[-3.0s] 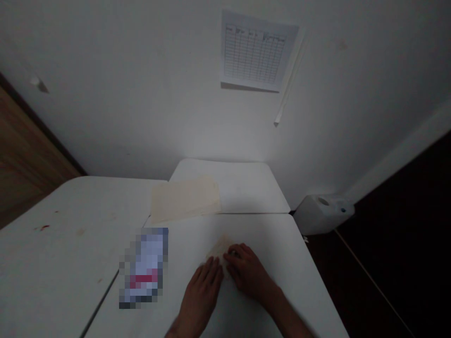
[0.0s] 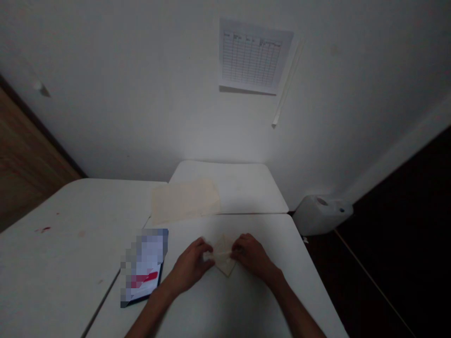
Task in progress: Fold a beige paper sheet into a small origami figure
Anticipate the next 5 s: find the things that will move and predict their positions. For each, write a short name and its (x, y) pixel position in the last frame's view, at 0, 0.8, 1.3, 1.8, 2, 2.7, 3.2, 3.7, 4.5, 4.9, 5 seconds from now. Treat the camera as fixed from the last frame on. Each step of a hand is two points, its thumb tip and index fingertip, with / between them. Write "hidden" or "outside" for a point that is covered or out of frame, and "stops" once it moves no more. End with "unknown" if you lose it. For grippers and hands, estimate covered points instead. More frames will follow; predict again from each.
left hand: (212, 260)/(213, 254) (210, 253)/(212, 256) (207, 252)/(209, 257) (217, 278)/(226, 263) (216, 278)/(225, 263) (217, 280)/(220, 263) (216, 280)/(222, 263) (225, 278)/(225, 261) stops
right hand: (232, 255)/(233, 252) (233, 255)/(233, 253) (233, 259)/(221, 255) (231, 260)/(220, 255) (232, 260)/(221, 254) (232, 260)/(222, 255) (233, 261)/(224, 254) (234, 261)/(224, 256) (234, 262)/(226, 256) (242, 260)/(235, 253) (245, 258)/(239, 252)

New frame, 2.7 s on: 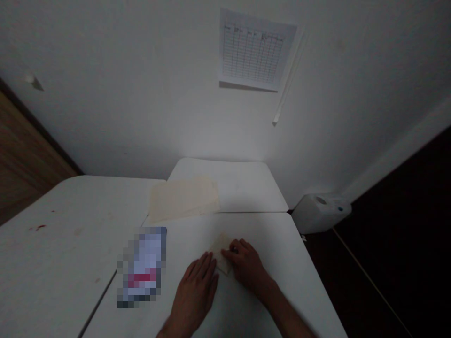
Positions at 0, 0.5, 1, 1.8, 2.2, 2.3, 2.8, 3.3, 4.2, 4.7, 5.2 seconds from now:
left hand: (216, 278)/(219, 261) (215, 278)/(221, 261) (224, 276)/(224, 259) (223, 275)/(224, 259) (225, 276)/(225, 261) (225, 275)/(225, 261) (221, 269)/(223, 260) (223, 264)/(222, 263) (213, 255)/(214, 242) (212, 252)/(215, 254) (208, 262)/(216, 262)
right hand: (231, 258)/(221, 253) (232, 259)/(223, 252) (233, 259)/(223, 254) (233, 260)/(225, 254) (241, 258)/(234, 251) (244, 256)/(238, 250) (244, 251)/(242, 250) (237, 249)/(233, 250) (238, 250)/(233, 239) (236, 247)/(234, 246) (235, 259)/(231, 261)

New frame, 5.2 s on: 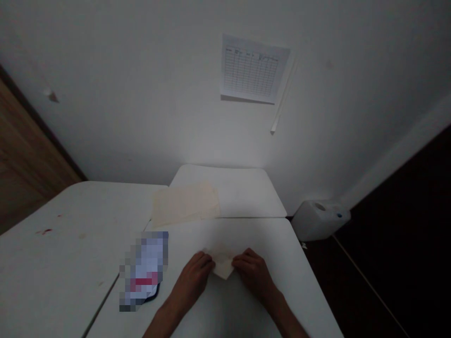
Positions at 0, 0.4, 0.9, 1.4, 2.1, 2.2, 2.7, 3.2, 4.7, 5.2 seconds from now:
left hand: (208, 268)/(216, 268) (204, 277)/(214, 266) (211, 282)/(225, 265) (208, 275)/(214, 273) (211, 263)/(209, 271) (212, 263)/(209, 271) (211, 262)/(209, 269) (210, 262)/(209, 268) (210, 291)/(218, 273) (202, 288)/(204, 273)
right hand: (235, 265)/(231, 267) (237, 270)/(233, 272) (239, 271)/(230, 271) (239, 268)/(235, 270) (237, 261)/(234, 254) (237, 261)/(234, 253) (237, 262)/(234, 253) (230, 271)/(220, 266) stops

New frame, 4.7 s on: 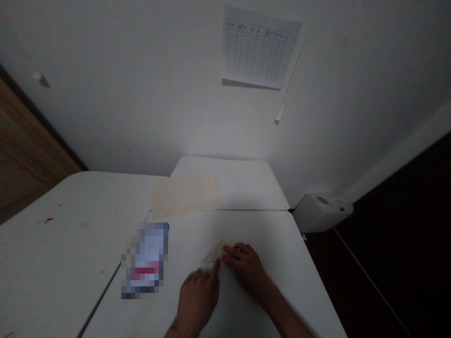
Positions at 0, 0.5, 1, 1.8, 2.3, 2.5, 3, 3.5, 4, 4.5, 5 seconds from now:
small folded beige paper: (218, 253) (218, 252) (218, 252) (223, 249) (227, 249) (228, 249) (228, 249) (228, 250) (225, 249) (229, 249) (225, 249)
left hand: (211, 279)/(219, 262) (203, 276)/(205, 263) (201, 277)/(207, 260) (212, 271)/(223, 261) (216, 261)/(225, 259) (219, 255)/(226, 248) (218, 254)/(226, 245) (219, 255)/(226, 242) (220, 255)/(227, 245) (220, 255)/(226, 247) (218, 256)/(226, 250)
right hand: (230, 262)/(221, 259) (230, 262)/(221, 259) (230, 262)/(222, 259) (233, 259)/(225, 259) (237, 266)/(225, 259) (238, 267)/(224, 256) (237, 271)/(226, 254) (245, 268)/(239, 255) (232, 259)/(227, 249) (243, 261)/(238, 254) (231, 253)/(222, 240)

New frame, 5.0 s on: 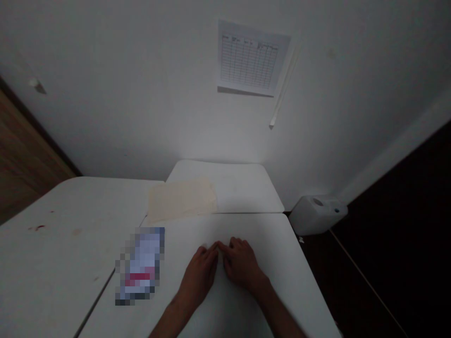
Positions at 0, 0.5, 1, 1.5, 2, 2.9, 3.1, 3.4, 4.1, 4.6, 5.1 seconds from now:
left hand: (214, 261)/(222, 255) (201, 283)/(208, 266) (206, 267)/(206, 258) (207, 258)/(210, 257) (212, 256)/(210, 247) (211, 252)/(207, 237) (211, 253)/(208, 237) (210, 253)/(209, 238) (215, 244)/(218, 238) (222, 245)/(221, 238) (209, 253)/(216, 242)
right hand: (227, 258)/(218, 244) (227, 257)/(219, 243) (226, 256)/(226, 246) (231, 254)/(230, 253) (231, 248)/(232, 246) (221, 257)/(221, 251) (222, 257)/(221, 250) (223, 255)/(222, 249) (218, 257)/(217, 249) (223, 252)/(219, 244) (231, 252)/(226, 246)

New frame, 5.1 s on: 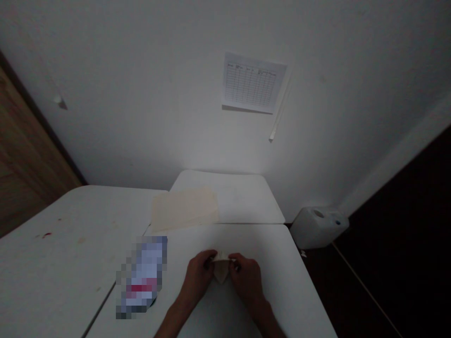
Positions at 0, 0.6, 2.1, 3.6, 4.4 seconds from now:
left hand: (211, 264)/(217, 253) (211, 270)/(222, 257) (207, 271)/(220, 259) (218, 283)/(224, 269) (221, 286)/(225, 270)
right hand: (232, 264)/(228, 258) (226, 265)/(228, 255) (231, 268)/(222, 264) (226, 275)/(222, 270) (228, 273)/(221, 262)

